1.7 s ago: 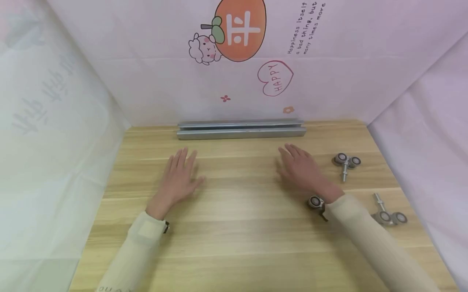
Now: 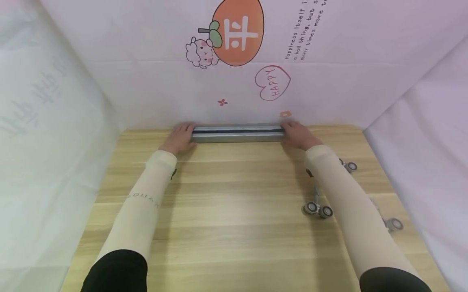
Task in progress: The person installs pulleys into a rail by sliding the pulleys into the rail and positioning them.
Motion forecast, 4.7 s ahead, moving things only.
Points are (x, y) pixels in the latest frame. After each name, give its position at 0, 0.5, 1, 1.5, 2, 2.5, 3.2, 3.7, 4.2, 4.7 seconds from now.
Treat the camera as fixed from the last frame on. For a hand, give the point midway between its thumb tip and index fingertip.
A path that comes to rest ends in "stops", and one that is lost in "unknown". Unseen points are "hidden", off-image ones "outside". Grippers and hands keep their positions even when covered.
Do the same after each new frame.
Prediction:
silver metal channel rail: (238, 133) (238, 134) (237, 138) (233, 150) (226, 168) (218, 184) (217, 194) stops
left hand: (199, 134) (197, 134) (195, 138) (188, 149) (178, 168) (169, 184) (165, 195) stops
right hand: (287, 134) (289, 137) (290, 140) (288, 151) (284, 167) (280, 186) (277, 195) (275, 193) (303, 173) (315, 183)

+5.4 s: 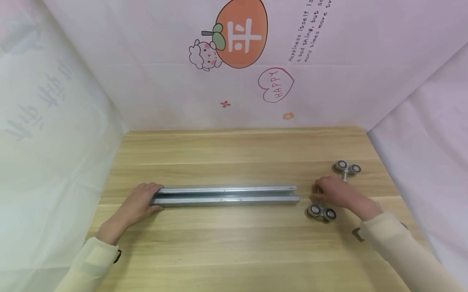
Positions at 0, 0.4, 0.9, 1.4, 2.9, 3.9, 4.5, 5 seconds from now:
metal wheeled pulley with bolt: (321, 211) (320, 212) (319, 212) (320, 213) (313, 191) (310, 191) (310, 191) (307, 194)
right hand: (317, 197) (317, 198) (317, 195) (317, 193) (324, 184) (321, 188) (321, 190) (318, 192)

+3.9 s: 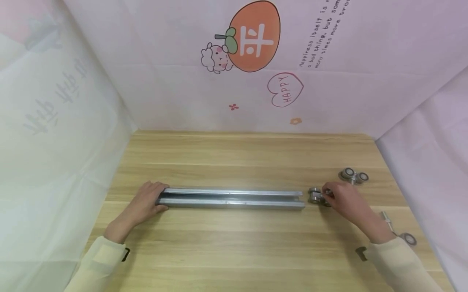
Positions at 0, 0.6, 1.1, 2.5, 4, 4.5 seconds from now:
metal wheeled pulley with bolt: (319, 196) (318, 197) (315, 200) (310, 200) (301, 198) (300, 198)
right hand: (328, 194) (328, 196) (325, 198) (316, 198) (306, 198) (305, 199)

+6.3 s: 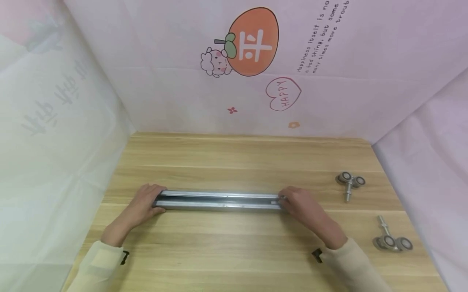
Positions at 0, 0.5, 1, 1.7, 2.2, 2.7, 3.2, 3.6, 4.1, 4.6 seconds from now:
metal wheeled pulley with bolt: (279, 200) (273, 200) (269, 201) (254, 201) (241, 200) (231, 200) (223, 200) (212, 200) (202, 199) (192, 199)
right hand: (284, 200) (277, 200) (273, 201) (259, 201) (247, 200) (236, 200) (228, 200) (218, 200) (207, 199) (199, 198)

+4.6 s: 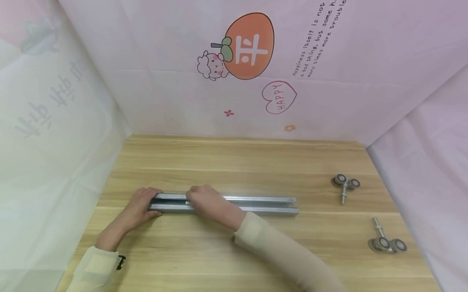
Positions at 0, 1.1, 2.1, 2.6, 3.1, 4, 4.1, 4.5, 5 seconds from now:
metal wheeled pulley with bolt: (189, 201) (191, 200) (191, 200) (191, 200) (192, 201) (186, 200) (185, 199) (179, 200) (168, 200)
left hand: (167, 204) (171, 203) (196, 195) (201, 201) (198, 204) (193, 202) (191, 201) (184, 201) (173, 200)
right hand: (195, 200) (208, 199) (270, 205) (274, 205) stops

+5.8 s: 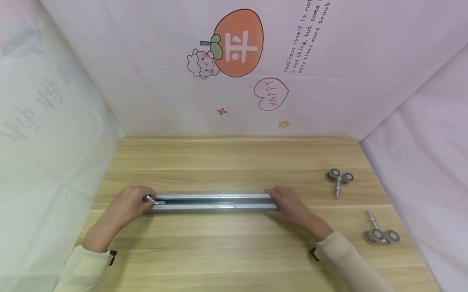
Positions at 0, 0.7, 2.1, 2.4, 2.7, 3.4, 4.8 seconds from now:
metal wheeled pulley with bolt: (154, 200) (148, 201) (144, 201) stops
left hand: (159, 201) (153, 202) (149, 201) (151, 197) (153, 198) (152, 205) (154, 206)
right hand: (269, 203) (270, 203) (270, 202) (270, 203) (269, 202) (295, 195) (368, 207)

